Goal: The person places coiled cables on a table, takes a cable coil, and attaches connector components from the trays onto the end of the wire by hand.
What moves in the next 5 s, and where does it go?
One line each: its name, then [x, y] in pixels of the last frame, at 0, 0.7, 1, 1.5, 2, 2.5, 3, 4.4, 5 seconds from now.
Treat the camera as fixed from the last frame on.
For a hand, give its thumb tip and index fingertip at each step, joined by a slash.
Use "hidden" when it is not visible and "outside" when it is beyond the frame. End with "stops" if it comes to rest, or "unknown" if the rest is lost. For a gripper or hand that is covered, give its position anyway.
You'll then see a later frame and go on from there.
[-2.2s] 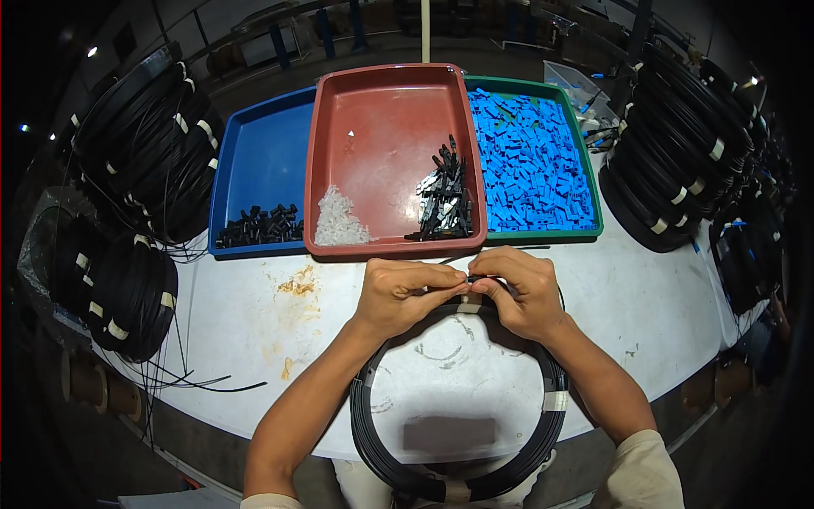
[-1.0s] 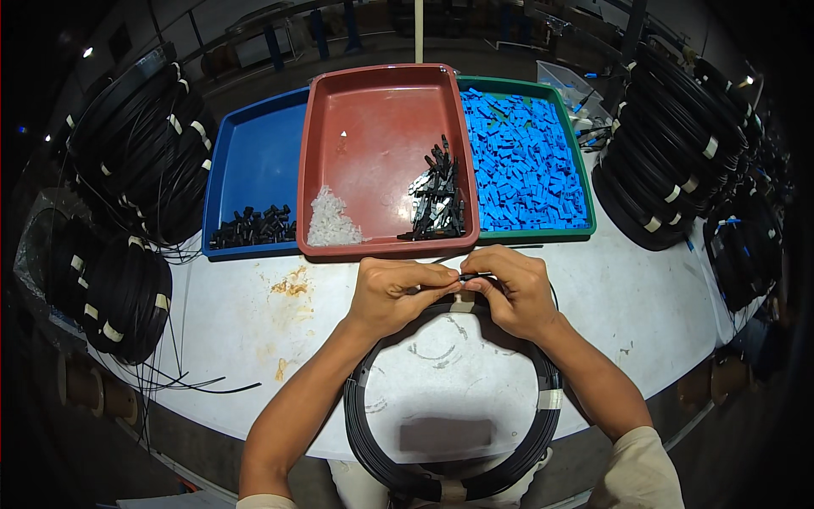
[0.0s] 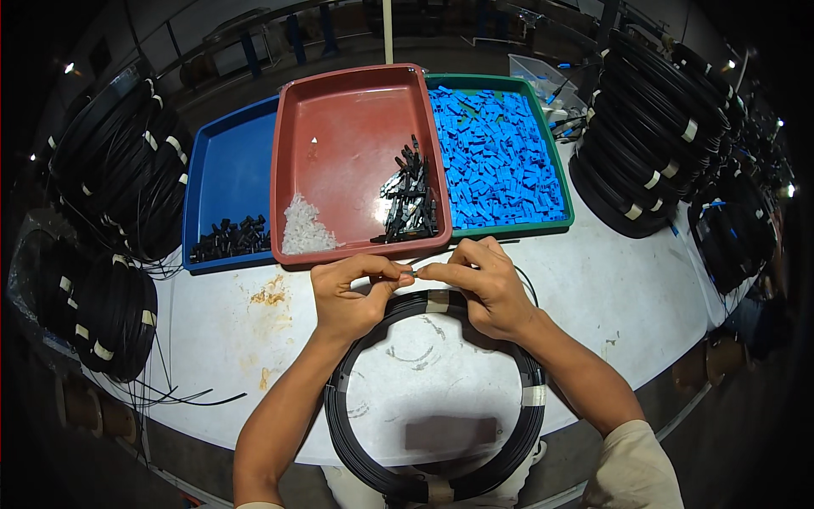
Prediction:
black connector body: [416, 274] [419, 277] [420, 281] [425, 276] [439, 278] [435, 276] [430, 274] [426, 259] [430, 266]
small clear plastic cap: hidden hidden hidden hidden hidden hidden [321, 217] [409, 260] [415, 266]
left hand: [398, 274]/[397, 273] [409, 277]/[400, 281] [330, 231]/[342, 222] [293, 229]/[304, 216] [306, 237]/[316, 230] [303, 226]/[305, 221] [316, 224]/[313, 218] [397, 264]/[398, 255] [406, 276]/[406, 265]
right hand: [458, 286]/[424, 271] [453, 284]/[427, 271] [445, 283]/[430, 271] [449, 280]/[434, 267] [458, 282]/[445, 269] [456, 281]/[443, 268] [452, 278]/[437, 266] [450, 266]/[442, 254] [454, 271]/[443, 256]

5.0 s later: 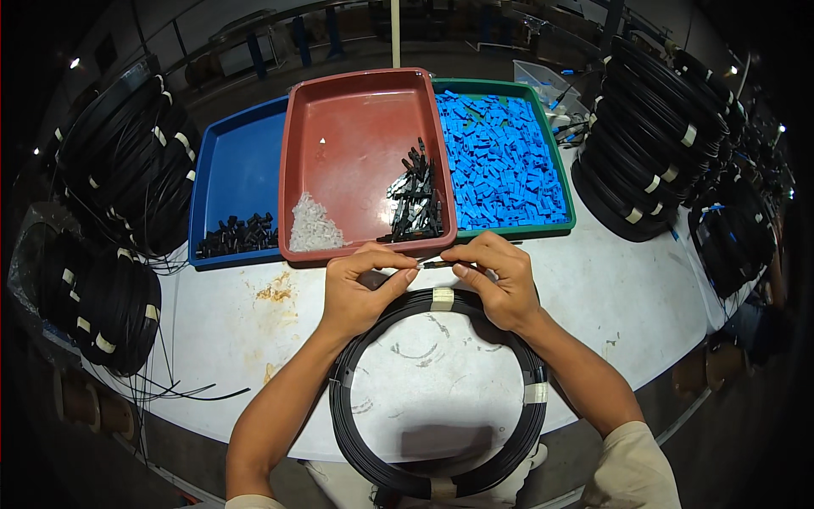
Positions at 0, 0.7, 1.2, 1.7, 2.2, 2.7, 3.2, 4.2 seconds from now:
black connector body: [435, 265] [432, 269] [433, 270] [428, 287] [426, 289] [423, 290] [423, 289] [405, 289]
small clear plastic cap: [420, 265] [418, 270] [415, 274] [414, 292] hidden hidden hidden hidden
left hand: [411, 274]/[411, 263] [409, 281]/[412, 266] [419, 288]/[415, 267] [415, 297]/[417, 281] [411, 296]/[413, 284] [411, 296]/[413, 284] [404, 292]/[410, 284] [487, 200]/[495, 196]
right hand: [458, 269]/[447, 255] [460, 271]/[443, 258] [457, 274]/[452, 261] [450, 287]/[450, 278] [451, 288]/[449, 281] [449, 289]/[449, 282] [447, 288]/[448, 282] [424, 289]/[426, 281]

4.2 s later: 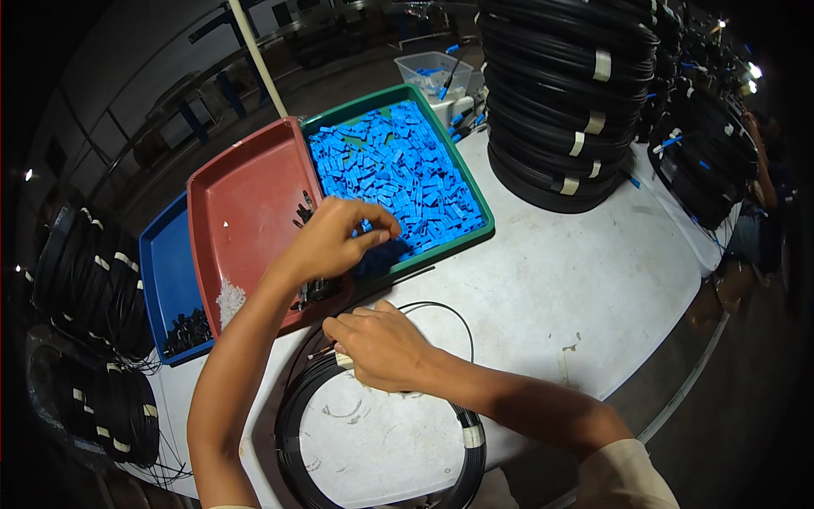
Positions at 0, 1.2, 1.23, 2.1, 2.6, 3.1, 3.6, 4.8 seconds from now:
black connector body: [322, 352] [330, 337] [329, 337] [320, 346] [324, 344] [321, 343] [308, 337] [328, 338]
blue connector housing: hidden [299, 319] [298, 322] hidden hidden hidden [290, 346] [311, 345]
left hand: [377, 237]/[387, 229] [307, 326]/[306, 310] [304, 329]/[304, 315] [310, 351]/[309, 337] [310, 350]/[307, 334] [311, 349]/[308, 335] [308, 348]/[270, 315] [316, 353]/[273, 309]
right hand: [340, 347]/[340, 339] [347, 340]/[342, 325] [348, 341]/[342, 324] [350, 358]/[324, 344] [349, 357]/[325, 341] [353, 354]/[321, 342] [351, 335]/[330, 325] [346, 341]/[337, 328]

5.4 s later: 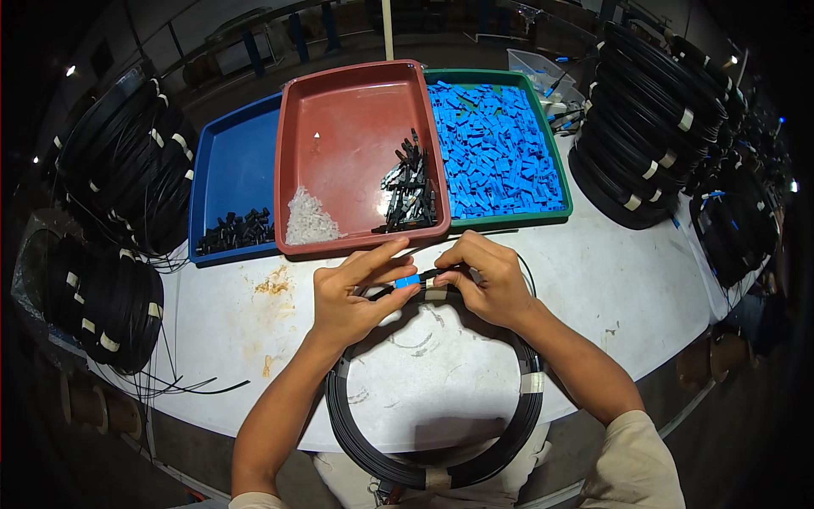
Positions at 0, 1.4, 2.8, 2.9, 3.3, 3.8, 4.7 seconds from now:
left hand: [413, 287]/[401, 233] [415, 292]/[415, 256] [416, 298]/[420, 284] [418, 295]/[419, 282] [419, 292]/[414, 270] [417, 299]/[420, 288] [418, 298]/[419, 286]
right hand: [438, 278]/[447, 266] [439, 286]/[448, 273] [435, 294]/[434, 281] [436, 291]/[433, 277] stops

